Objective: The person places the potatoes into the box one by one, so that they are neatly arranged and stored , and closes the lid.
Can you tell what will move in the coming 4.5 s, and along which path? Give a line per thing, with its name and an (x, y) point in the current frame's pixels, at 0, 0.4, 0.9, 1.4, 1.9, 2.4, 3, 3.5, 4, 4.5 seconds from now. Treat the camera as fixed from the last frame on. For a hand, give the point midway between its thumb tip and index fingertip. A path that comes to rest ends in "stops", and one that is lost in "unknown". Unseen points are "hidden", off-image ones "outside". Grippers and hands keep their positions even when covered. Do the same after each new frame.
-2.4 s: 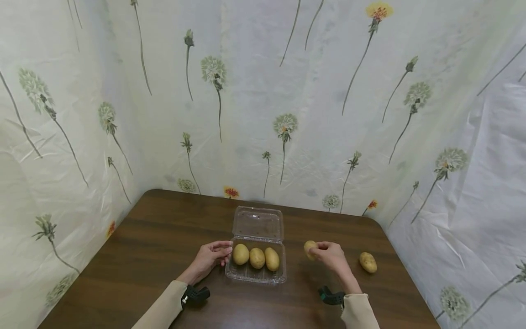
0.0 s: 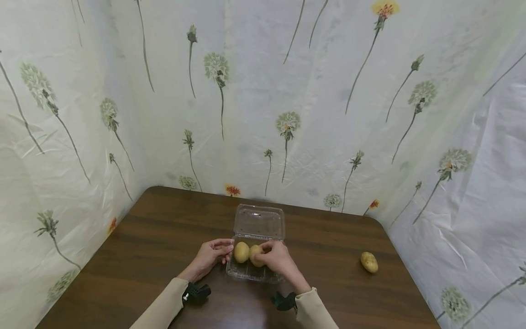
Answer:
yellow potato: (257, 255) (250, 260) (247, 263) (246, 264) (245, 264) (245, 265) (240, 269) stops
right hand: (266, 250) (260, 255) (258, 260) (256, 260) (256, 261) (258, 260) (258, 264) (257, 265) (260, 263) (268, 256)

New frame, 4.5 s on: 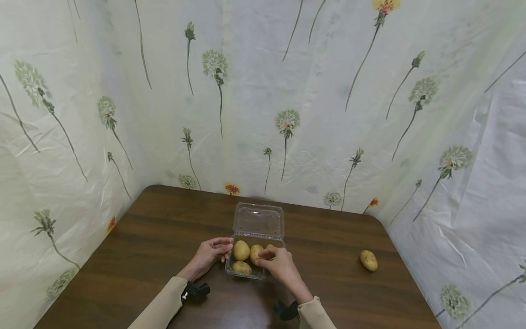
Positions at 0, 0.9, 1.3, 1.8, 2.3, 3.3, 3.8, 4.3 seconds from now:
right hand: (267, 255) (293, 247) (306, 246) (328, 246) (347, 250) (373, 247) stops

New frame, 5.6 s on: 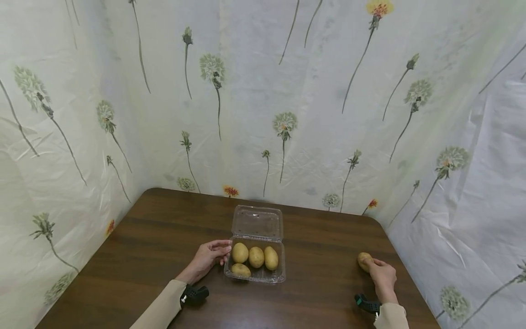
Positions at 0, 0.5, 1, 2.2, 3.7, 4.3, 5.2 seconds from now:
speckled yellow potato: (366, 261) (363, 260) (357, 257) (334, 250) (294, 251) (278, 254) (267, 262)
right hand: (374, 256) (372, 254) (366, 252) (343, 245) (303, 246) (288, 249) (276, 256)

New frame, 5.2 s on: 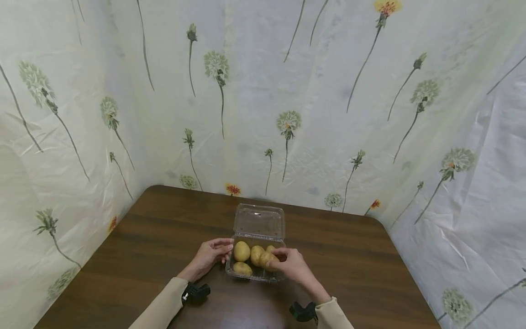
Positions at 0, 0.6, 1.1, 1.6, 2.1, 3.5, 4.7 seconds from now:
speckled yellow potato: (269, 261) (266, 264) (265, 267) (264, 268) stops
right hand: (278, 255) (275, 259) (273, 262) (273, 262) (273, 262) (275, 261) (295, 233)

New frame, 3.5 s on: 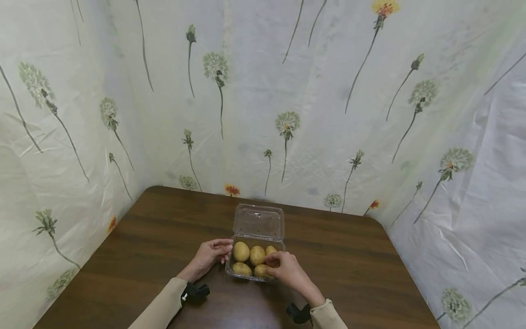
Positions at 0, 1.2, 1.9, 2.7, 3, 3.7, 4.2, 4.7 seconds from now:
clear plastic box with hinged lid: (258, 244) (258, 244) (258, 244) (258, 241) (258, 241) (259, 245) (258, 249) (258, 257)
left hand: (243, 241) (240, 231) (240, 219) (245, 216) (244, 212) (243, 213) (243, 218) (245, 228)
right hand: (274, 261) (295, 233) (304, 225) (300, 224) (301, 223) (304, 224) (302, 228) (298, 240)

